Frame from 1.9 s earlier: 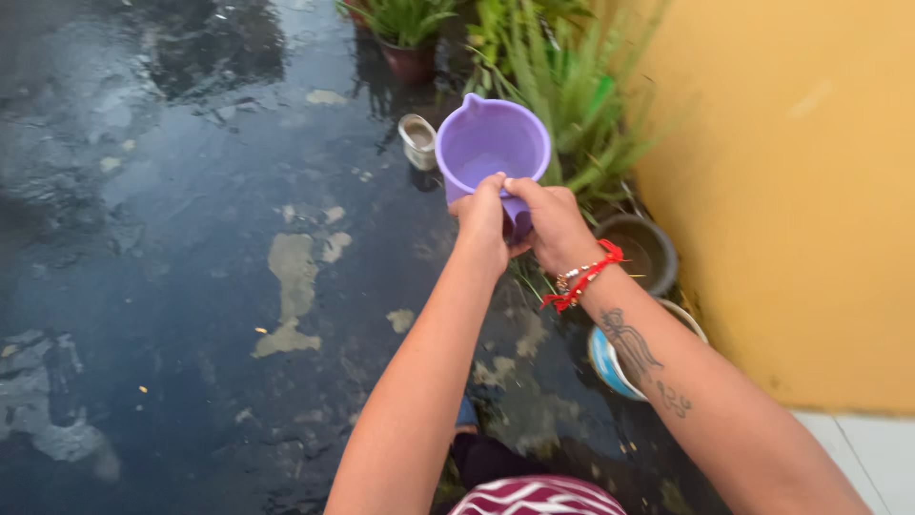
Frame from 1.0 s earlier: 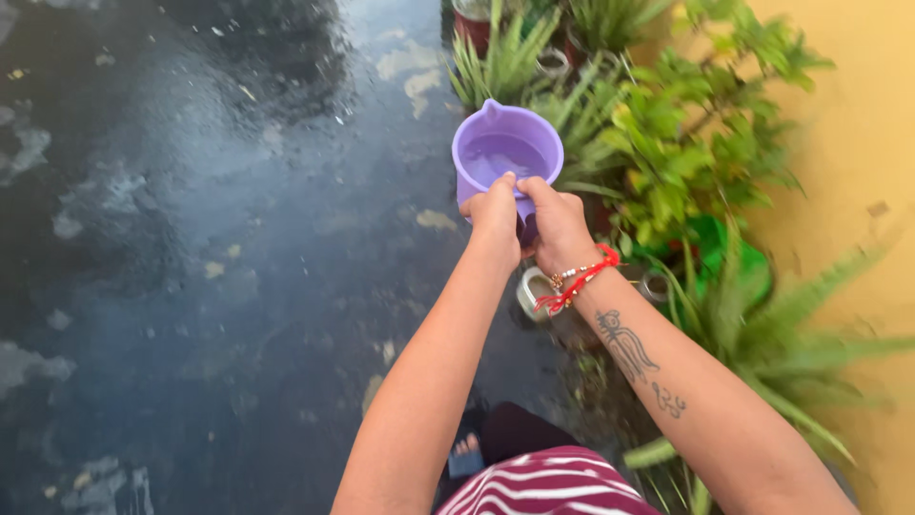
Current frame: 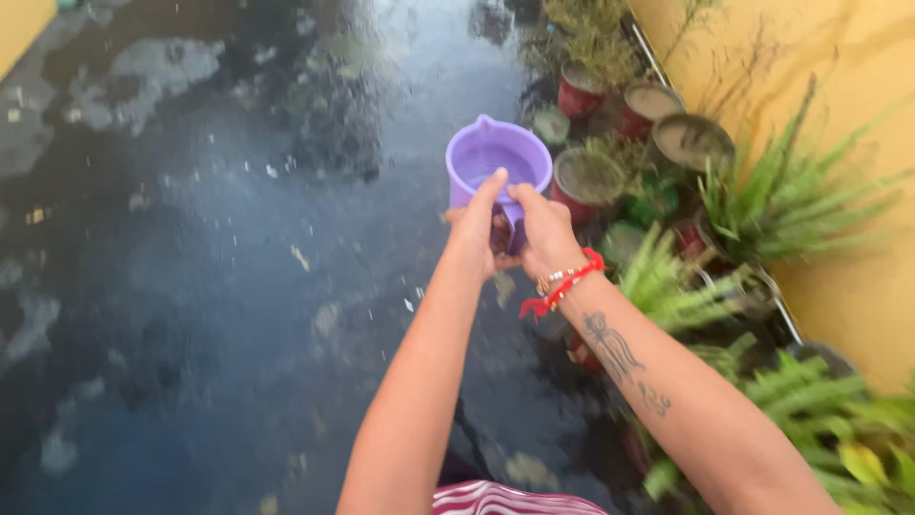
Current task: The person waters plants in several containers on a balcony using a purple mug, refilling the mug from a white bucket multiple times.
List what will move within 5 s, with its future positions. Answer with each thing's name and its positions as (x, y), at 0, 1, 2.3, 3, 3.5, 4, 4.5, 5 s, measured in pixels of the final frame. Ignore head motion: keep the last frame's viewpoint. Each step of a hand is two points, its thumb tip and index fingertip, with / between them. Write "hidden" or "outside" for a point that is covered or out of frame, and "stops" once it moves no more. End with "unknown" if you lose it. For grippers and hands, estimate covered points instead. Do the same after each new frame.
purple plastic mug: (497, 173) outside outside outside outside outside outside outside
left hand: (501, 171)/(488, 203) outside/(378, 28) outside outside outside outside outside outside
right hand: (514, 190)/(508, 196) outside/(404, 4) outside outside outside outside outside outside

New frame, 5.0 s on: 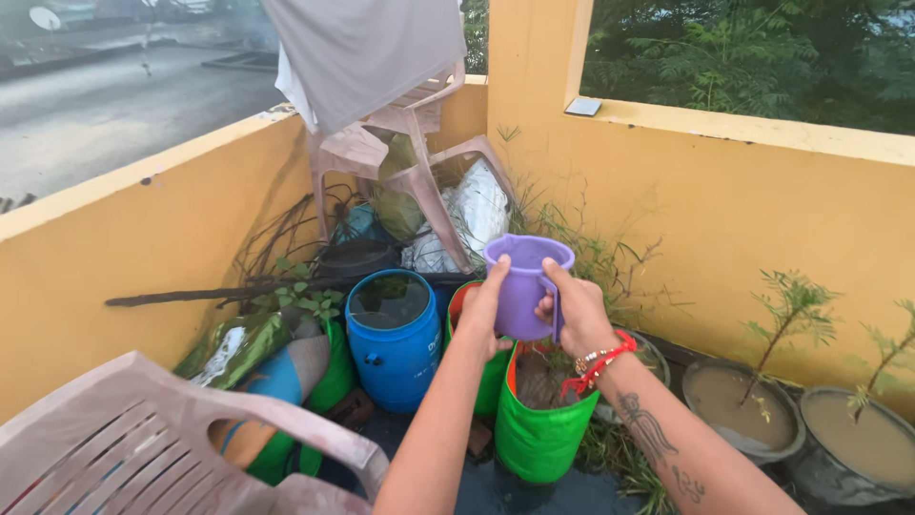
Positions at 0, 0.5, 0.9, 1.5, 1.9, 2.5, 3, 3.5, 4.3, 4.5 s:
purple plastic mug: (528, 286) (526, 237) (553, 239) (608, 284) (613, 303) (618, 317) stops
left hand: (503, 259)/(503, 285) (503, 214)/(506, 238) (534, 212)/(531, 242) (593, 243)/(582, 278) (598, 259)/(589, 299) (598, 272)/(586, 309) (596, 277)/(585, 315) (596, 278)/(587, 312) (600, 284)/(586, 322) (600, 285)/(586, 322)
right hand: (550, 261)/(550, 286) (544, 215)/(547, 237) (575, 216)/(573, 235) (639, 255)/(634, 275) (644, 267)/(640, 286) (650, 276)/(646, 298) (647, 273)/(643, 295) (646, 272)/(641, 293) (638, 276)/(638, 290) (639, 274)/(640, 290)

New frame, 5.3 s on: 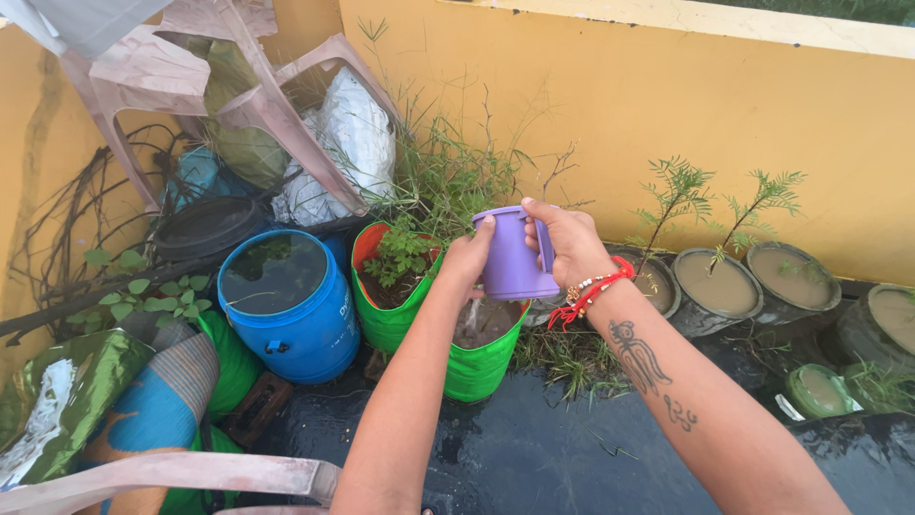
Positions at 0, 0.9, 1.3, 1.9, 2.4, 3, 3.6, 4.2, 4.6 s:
left hand: (490, 217)/(482, 242) (494, 220)/(483, 245) (496, 223)/(488, 250) (499, 219)/(490, 251) (494, 229)/(485, 263) (495, 224)/(489, 259) (498, 221)/(493, 254) (492, 233)/(485, 262) (500, 239)/(490, 266)

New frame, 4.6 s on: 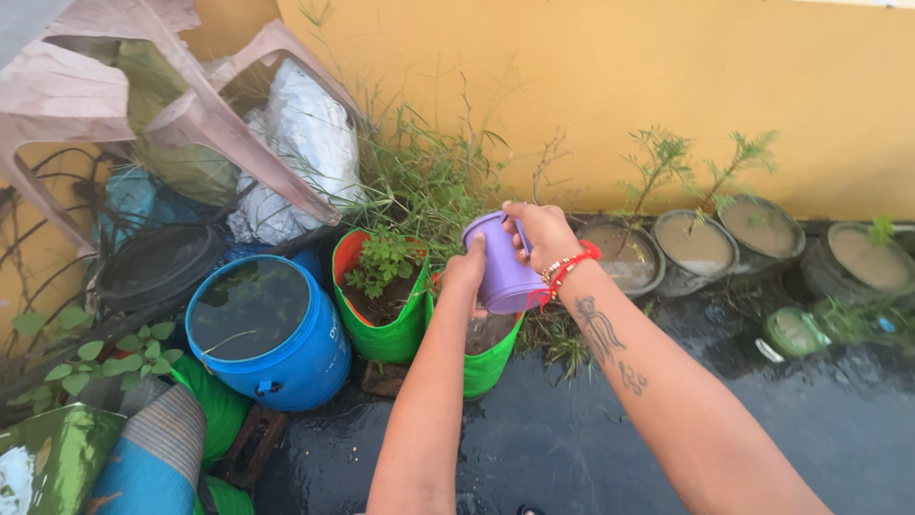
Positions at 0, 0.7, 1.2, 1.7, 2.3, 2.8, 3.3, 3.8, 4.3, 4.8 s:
purple plastic mug: (508, 263) (695, 346) outside outside outside outside outside outside outside outside
left hand: (481, 234)/(472, 261) (675, 321)/(679, 349) outside outside outside outside outside outside outside outside
right hand: (508, 205)/(511, 218) (727, 337)/(699, 350) outside outside outside outside outside outside outside outside

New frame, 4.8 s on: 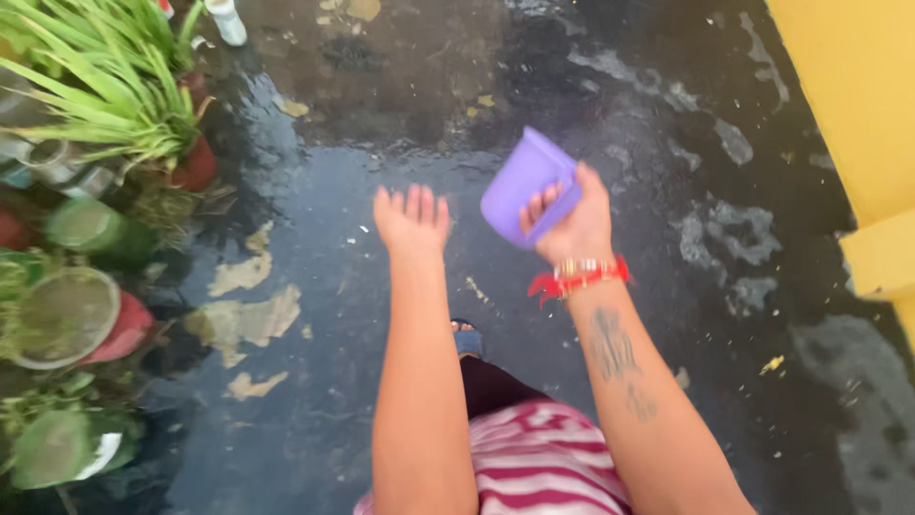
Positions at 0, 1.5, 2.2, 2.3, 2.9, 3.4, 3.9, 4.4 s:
purple plastic mug: (529, 189) outside outside outside outside outside outside outside
left hand: (376, 189)/(398, 190) outside outside outside outside outside outside outside
right hand: (586, 165)/(567, 191) outside outside outside outside outside outside outside

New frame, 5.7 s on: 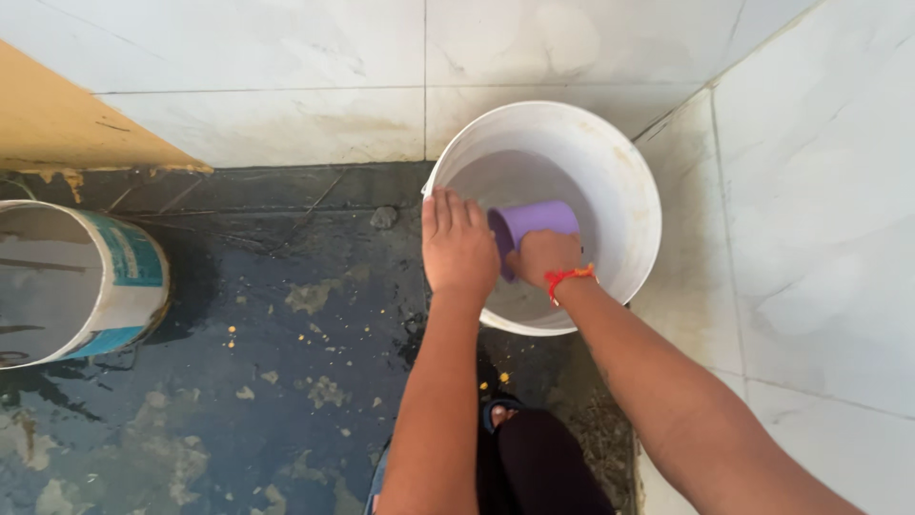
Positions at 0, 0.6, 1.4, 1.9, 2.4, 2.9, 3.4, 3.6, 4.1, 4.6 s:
purple plastic mug: (532, 233) (512, 210) (322, 111) outside outside hidden hidden hidden hidden hidden
left hand: (490, 234)/(465, 199) (477, 186)/(459, 139) (215, 132)/(282, 134) outside unknown
right hand: (511, 257)/(530, 262) (488, 235)/(508, 244) (358, 140)/(364, 158) outside outside unknown

